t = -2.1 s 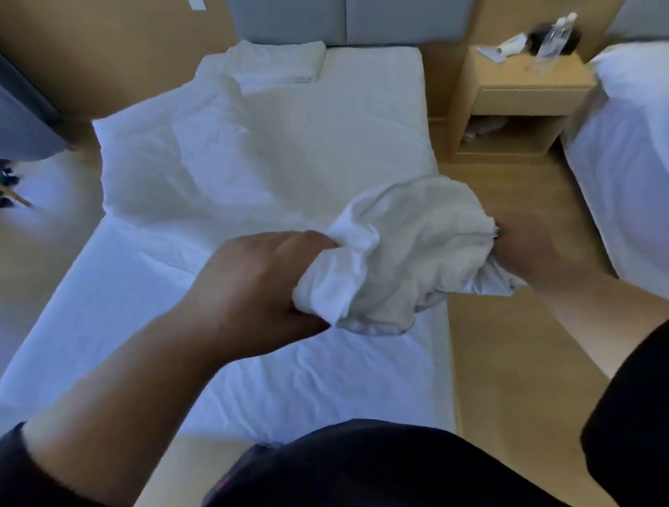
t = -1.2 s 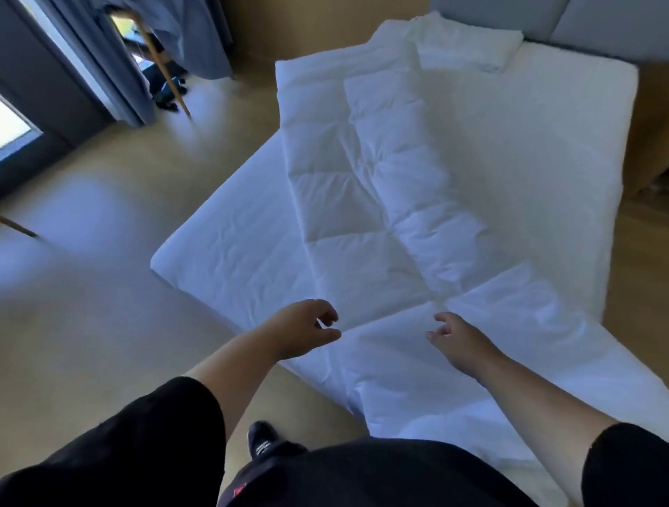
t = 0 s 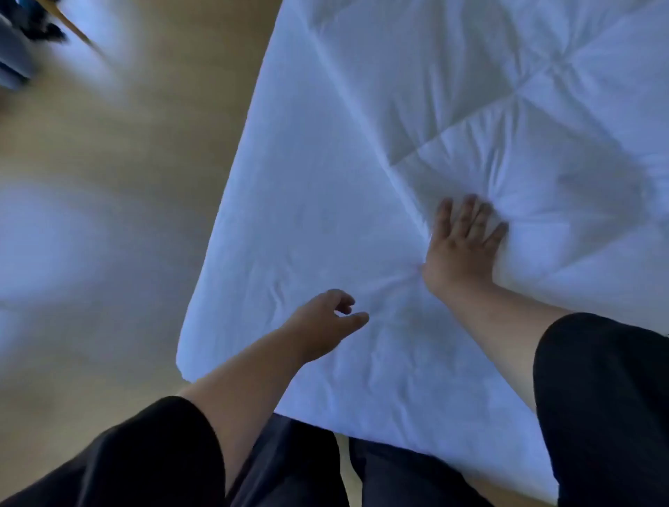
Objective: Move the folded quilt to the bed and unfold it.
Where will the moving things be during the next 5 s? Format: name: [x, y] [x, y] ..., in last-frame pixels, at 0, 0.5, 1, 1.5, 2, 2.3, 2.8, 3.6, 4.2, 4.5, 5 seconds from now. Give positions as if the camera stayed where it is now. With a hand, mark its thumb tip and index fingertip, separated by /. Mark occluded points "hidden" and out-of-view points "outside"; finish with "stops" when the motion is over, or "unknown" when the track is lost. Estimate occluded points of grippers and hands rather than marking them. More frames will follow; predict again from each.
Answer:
white quilt: [554, 146] [551, 167] [522, 154] [524, 156] [499, 248] [502, 273] [528, 258] [528, 258] [528, 258] [528, 258] outside
left hand: [366, 312]/[355, 303] [364, 206]/[367, 230] [309, 111]/[326, 125] [285, 110]/[280, 100] [203, 341]/[203, 330] [205, 444]/[205, 421] outside/[304, 482] outside outside outside outside
right hand: [423, 259]/[453, 200] [461, 242]/[461, 217] [463, 357]/[460, 324] [445, 324]/[450, 291] outside/[480, 452] outside outside unknown

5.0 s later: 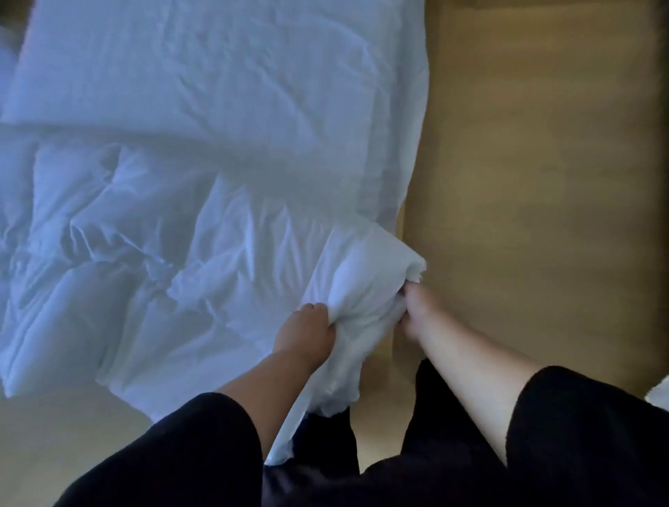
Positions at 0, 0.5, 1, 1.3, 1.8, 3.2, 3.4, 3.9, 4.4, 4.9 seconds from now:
white quilt: [136, 261] [189, 250] [219, 244] [261, 260] [135, 255] [119, 184] [111, 119] [208, 86] stops
left hand: [329, 320]/[320, 322] [408, 275]/[387, 253] [360, 406]/[352, 409] [348, 400]/[350, 398] [263, 312]/[274, 309] outside/[169, 0] outside outside [331, 42]/[326, 56] [365, 298]/[371, 306]
right hand: [394, 272]/[385, 275] [501, 96]/[492, 96] [408, 343]/[409, 316] [405, 363]/[416, 352] [337, 404]/[309, 301] outside outside outside outside [368, 184]/[349, 188]

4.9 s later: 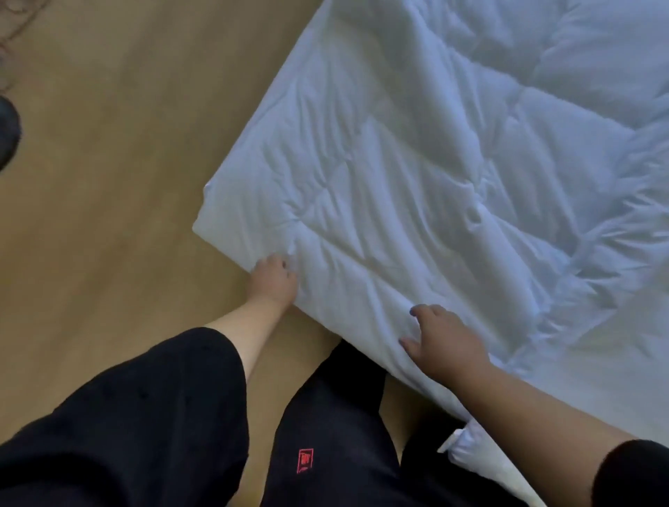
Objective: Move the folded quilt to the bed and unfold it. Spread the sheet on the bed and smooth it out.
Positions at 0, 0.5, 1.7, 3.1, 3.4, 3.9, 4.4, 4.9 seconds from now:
white quilt: [502, 188] [441, 195] [620, 137] stops
left hand: [290, 272]/[283, 275] [233, 246]/[232, 248] outside outside outside outside outside outside
right hand: [401, 334]/[411, 310] [373, 315]/[378, 320] [145, 327]/[184, 272] outside outside outside outside outside

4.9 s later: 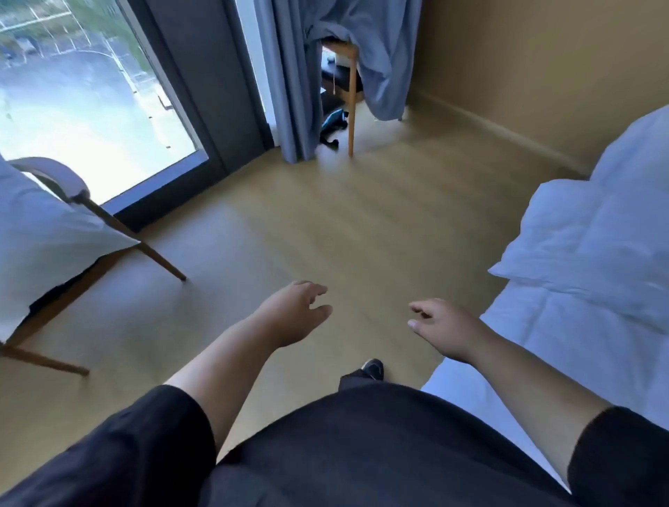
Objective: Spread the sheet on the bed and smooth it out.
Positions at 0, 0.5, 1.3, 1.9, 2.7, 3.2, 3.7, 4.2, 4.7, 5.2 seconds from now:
white quilt: [585, 303] [585, 303] [585, 303] [585, 303] [627, 398] outside stops
left hand: [332, 305]/[325, 287] [380, 154]/[376, 150] [563, 119]/[565, 124] [607, 175]/[603, 178] [647, 139]/[637, 142] [655, 102]/[649, 105] outside outside outside outside
right hand: [411, 321]/[411, 304] [428, 177]/[428, 175] [601, 157]/[607, 166] [629, 212]/[634, 228] [618, 246]/[610, 253] outside outside outside outside outside

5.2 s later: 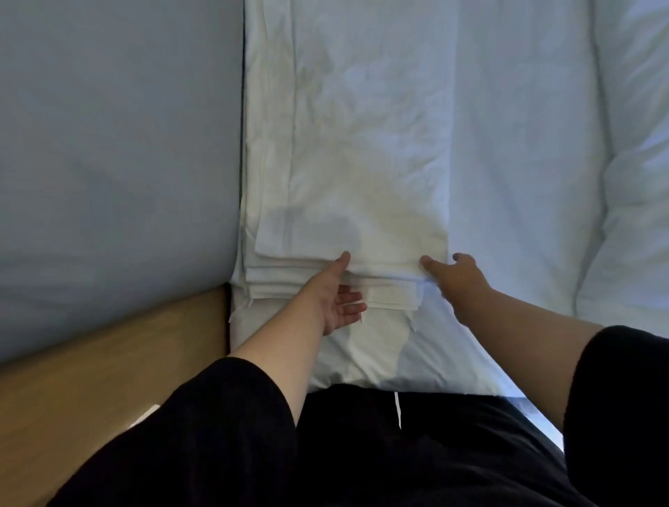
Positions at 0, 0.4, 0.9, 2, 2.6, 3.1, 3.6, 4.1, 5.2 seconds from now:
white folded sheet: [350, 146] [358, 125] [361, 103] outside [343, 138] [339, 166] [372, 181] [442, 264] [430, 225]
left hand: [353, 253]/[359, 289] [333, 223]/[330, 223] [294, 184]/[296, 200] outside [342, 220]/[317, 172] [302, 262]/[254, 239] [321, 294]/[276, 291] [400, 397]/[388, 383] [354, 267]/[352, 275]
right hand: [422, 257]/[445, 260] [438, 205]/[433, 195] [456, 150]/[446, 151] outside [379, 222]/[376, 173] [396, 259]/[420, 263] [453, 317]/[455, 307] [566, 376]/[567, 375] [501, 364]/[490, 384]

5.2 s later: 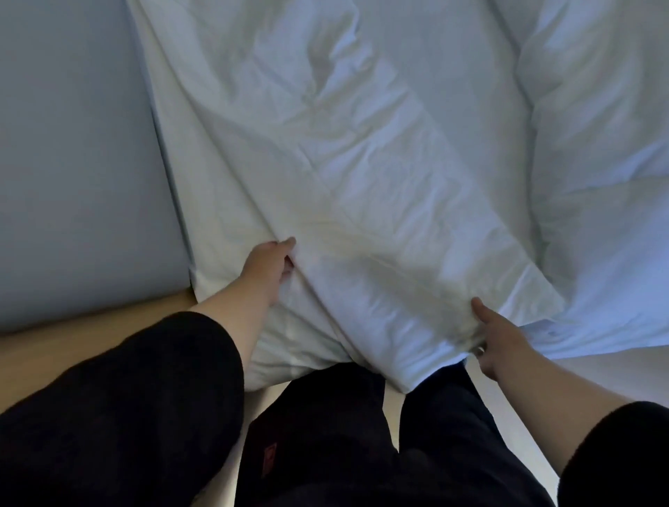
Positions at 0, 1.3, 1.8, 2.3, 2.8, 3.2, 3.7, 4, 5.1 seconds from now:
white folded sheet: [355, 178] [623, 103] [530, 96] [378, 129] [410, 111] [398, 119] [487, 247] [507, 243] [455, 119]
left hand: [296, 240]/[296, 248] [568, 202]/[562, 226] [386, 210]/[386, 225] [231, 115]/[236, 126] [227, 125]/[249, 125] [216, 139]/[222, 138] [267, 360]/[267, 358] [277, 379]/[277, 384] [269, 129]/[275, 126]
right hand: [470, 295]/[469, 320] outside [540, 181]/[543, 168] [426, 166]/[426, 173] [449, 181]/[459, 182] [448, 189]/[458, 189] [527, 295]/[528, 295] [585, 275]/[571, 278] [512, 159]/[514, 141]

